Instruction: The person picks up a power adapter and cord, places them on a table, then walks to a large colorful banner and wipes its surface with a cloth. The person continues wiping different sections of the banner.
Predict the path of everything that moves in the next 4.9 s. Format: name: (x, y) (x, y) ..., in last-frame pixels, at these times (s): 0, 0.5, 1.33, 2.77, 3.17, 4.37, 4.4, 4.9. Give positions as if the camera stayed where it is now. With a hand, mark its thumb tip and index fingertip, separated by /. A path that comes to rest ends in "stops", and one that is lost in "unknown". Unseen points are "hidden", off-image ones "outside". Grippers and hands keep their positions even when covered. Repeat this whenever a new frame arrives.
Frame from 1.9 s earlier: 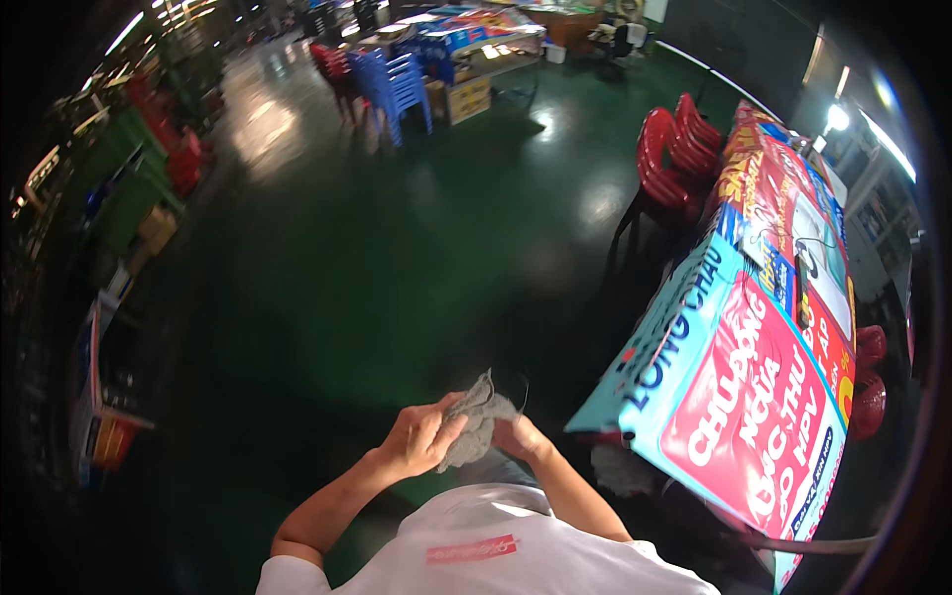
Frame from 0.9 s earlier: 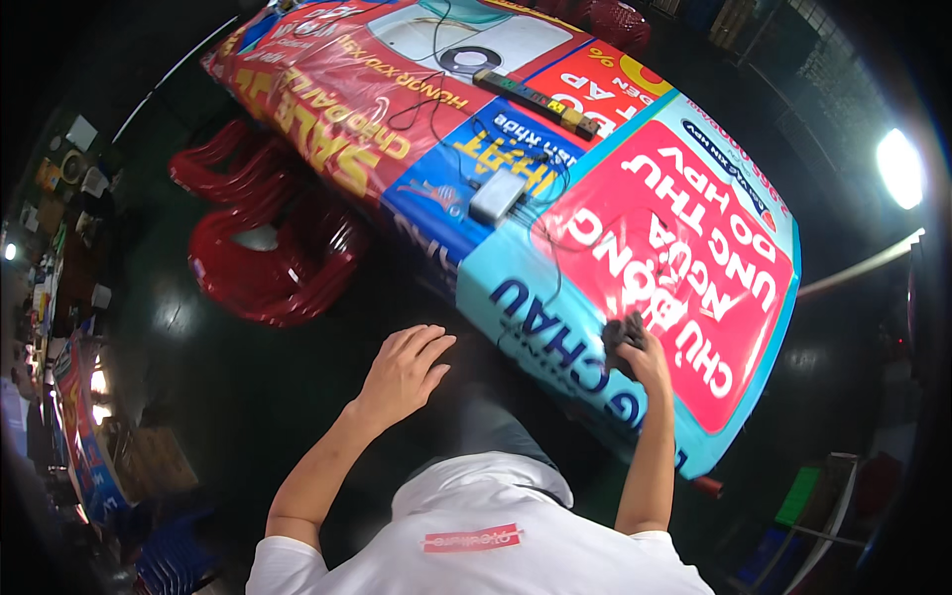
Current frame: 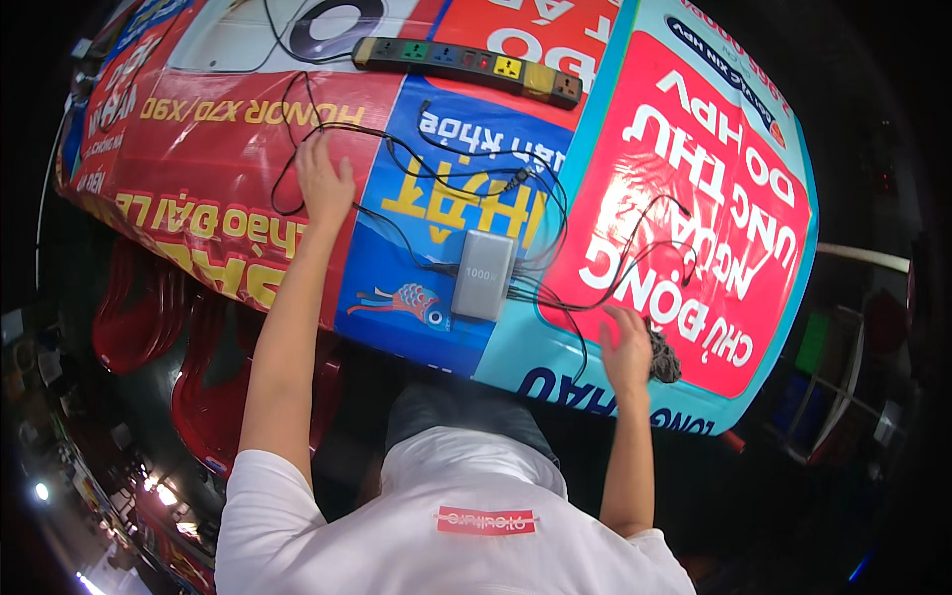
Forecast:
gray power adapter with black cords: (483, 275) (484, 274) (527, 258) (400, 244) (453, 439) (471, 518) (466, 520) outside
left hand: (345, 158)/(327, 135) (488, 237)/(474, 219) (499, 196)/(480, 161) (378, 118)/(216, 87) (446, 432)/(406, 402) (425, 547)/(377, 506) (421, 558)/(379, 518) outside
right hand: (604, 324)/(609, 308) (488, 300)/(488, 303) (573, 290)/(580, 248) (545, 353)/(520, 306) (554, 479)/(520, 453) (445, 452)/(417, 428) (443, 461)/(418, 440) (413, 585)/(396, 573)

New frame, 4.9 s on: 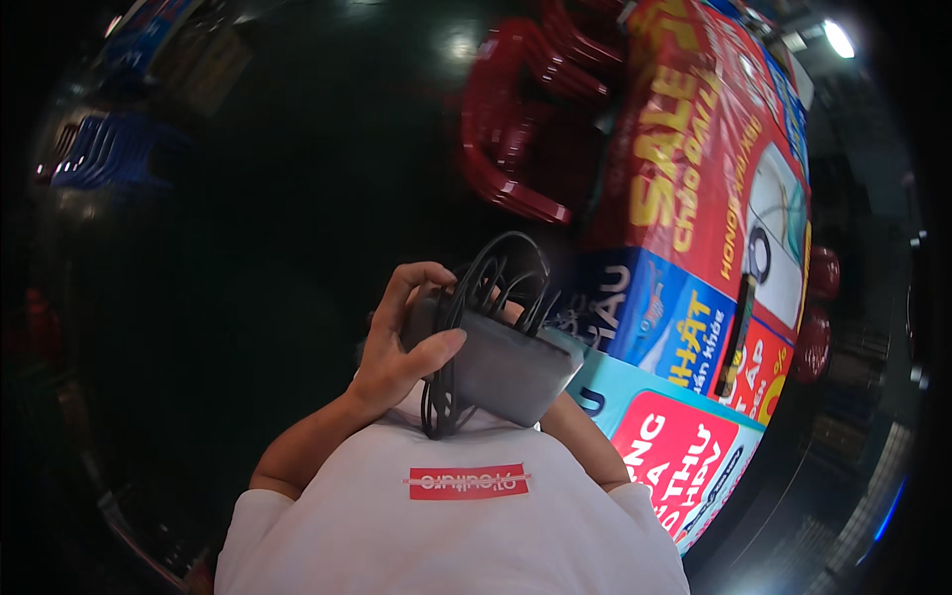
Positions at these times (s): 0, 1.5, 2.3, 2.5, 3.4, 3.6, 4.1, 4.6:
gray power adapter with black cords: (491, 361) (41, 280) hidden hidden hidden hidden hidden hidden
left hand: (455, 339)/(445, 277) (30, 287)/(33, 274) unknown
right hand: (461, 333)/(461, 301) (43, 259)/(45, 261) (33, 256)/(35, 255) (27, 247)/(28, 244) unknown

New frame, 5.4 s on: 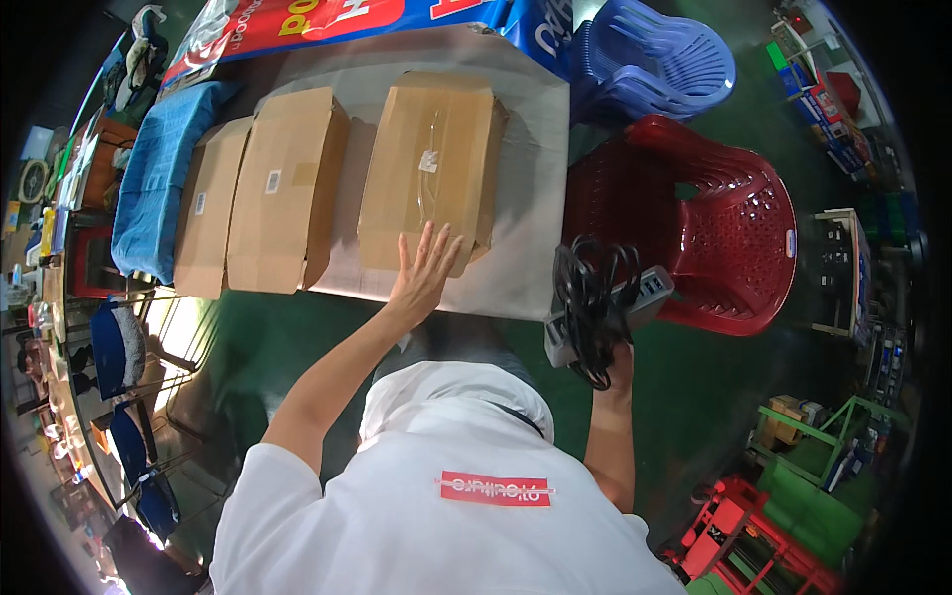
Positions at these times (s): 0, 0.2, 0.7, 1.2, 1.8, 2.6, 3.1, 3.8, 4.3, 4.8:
gray power adapter with black cords: (605, 308) (586, 290) (444, 157) (450, 174) hidden hidden hidden hidden hidden hidden
taped cardboard box with lid: (431, 171) (438, 148) (405, 155) (397, 142) (354, 160) (367, 176) (396, 176) (396, 176) (396, 176) hidden
left hand: (436, 277)/(458, 238) (382, 253)/(386, 222) (317, 263)/(315, 244) (325, 258)/(326, 234) (305, 286)/(302, 257) (417, 221)/(415, 195) (552, 231)/(556, 210) (842, 253)/(847, 254) (738, 118)/(733, 117) (747, 15)/(748, 14)
right hand: (614, 337)/(603, 300) (600, 324)/(586, 281) (451, 164)/(442, 172) (440, 203)/(465, 193) (438, 245)/(438, 200) (538, 372)/(537, 366) (664, 401)/(662, 396) (720, 380)/(719, 382) (790, 159)/(787, 158) (742, 121)/(740, 124)

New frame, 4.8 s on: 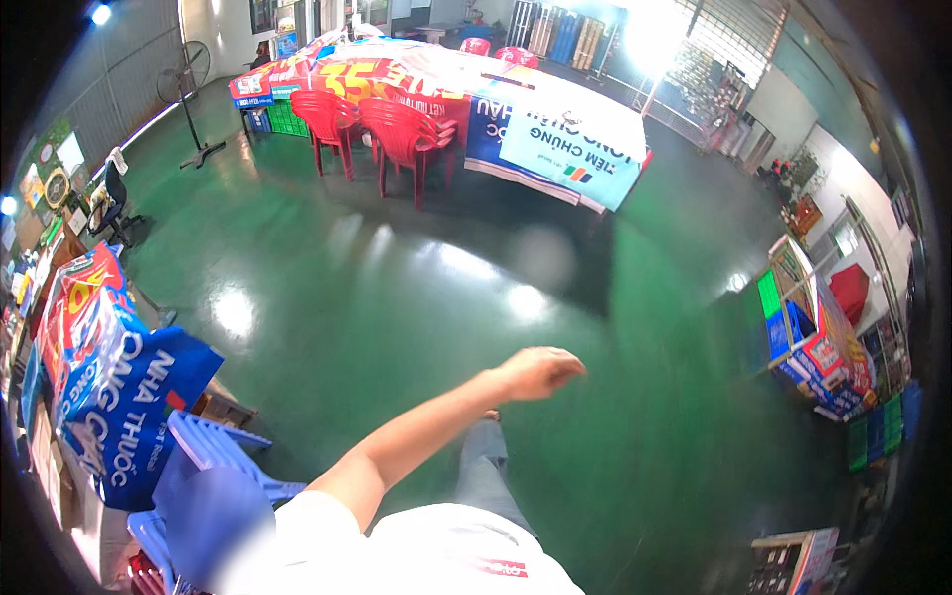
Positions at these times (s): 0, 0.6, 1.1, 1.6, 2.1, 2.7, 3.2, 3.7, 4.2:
black power strip with colored sockets: (507, 82) (507, 82) (507, 82) (507, 82) (493, 85) (429, 42) (293, 50) (214, 99) (209, 95)
left hand: (566, 377)/(577, 372) (326, 413)/(323, 414) (428, 94)/(430, 94) (472, 105)/(473, 106) (452, 119)/(452, 120) (390, 141)/(390, 140) (289, 63)/(288, 62) (213, 62)/(211, 61) (221, 58)/(219, 61)
right hand: (525, 554)/(524, 555) (551, 197)/(547, 198) (505, 142)/(502, 143) (498, 86)/(500, 78) (496, 89)/(494, 84) (424, 28)/(421, 31) (299, 12)/(292, 19) (214, 83)/(213, 83) (209, 100)/(213, 89)

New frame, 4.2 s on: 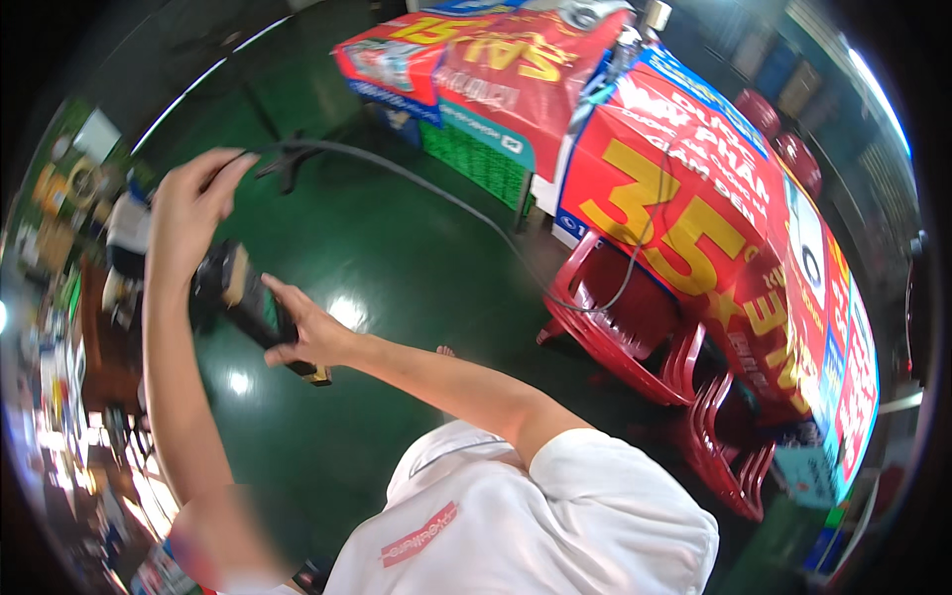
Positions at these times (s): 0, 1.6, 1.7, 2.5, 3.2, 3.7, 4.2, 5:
black power strip with colored sockets: (265, 314) (360, 101) (360, 101) (379, 119) (384, 136) (384, 136) (384, 136) hidden
left hand: (244, 165)/(246, 166) (335, 164)/(337, 166) (334, 167)/(336, 169) (338, 163)/(341, 165) (322, 164)/(325, 167) (320, 174)/(323, 176) (312, 171)/(314, 174) (341, 128)/(342, 131)
right hand: (277, 364)/(268, 279) (359, 93)/(358, 101) (360, 93)/(358, 100) (414, 127)/(411, 133) (433, 198)/(432, 200) (410, 155)/(416, 157) (399, 161)/(404, 165) (399, 175)/(405, 179)

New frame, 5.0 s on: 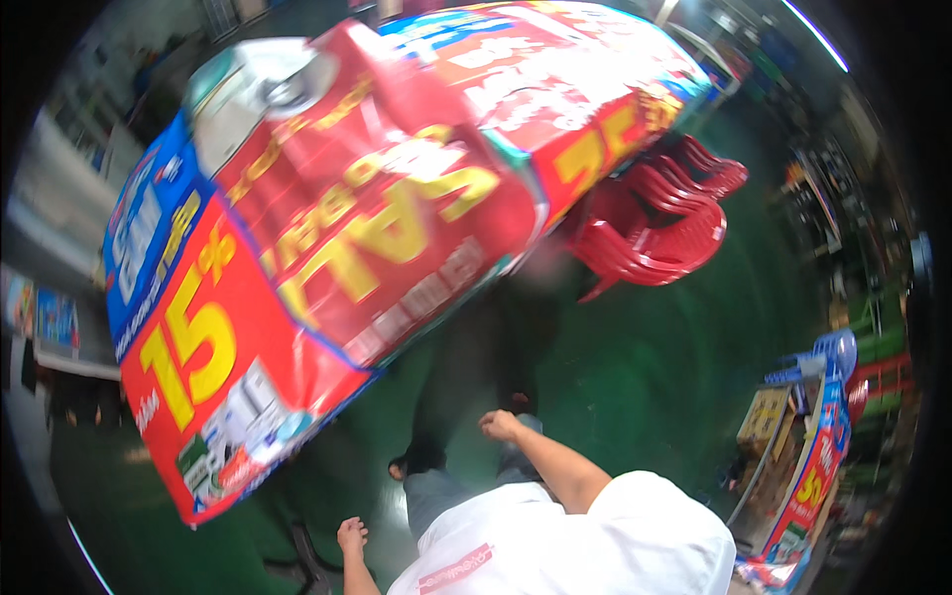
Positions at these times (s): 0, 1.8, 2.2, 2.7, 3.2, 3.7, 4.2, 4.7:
gray cleaning cloth: hidden (690, 76) (690, 76) (689, 73) (709, 54) (691, 78) (703, 66) (681, 38)
left hand: (355, 520)/(359, 518) (766, 190)/(765, 191) (740, 126)/(740, 126) (689, 80)/(685, 78) (701, 47)/(700, 47) (705, 83)/(702, 84) (711, 75)/(708, 75) (686, 56)/(683, 54)
right hand: (485, 429)/(480, 423) (795, 242)/(794, 243) (752, 180)/(749, 180) (738, 125)/(736, 125) (704, 58)/(702, 57) (696, 89)/(693, 85) (708, 75)/(708, 75) (676, 34)/(675, 33)

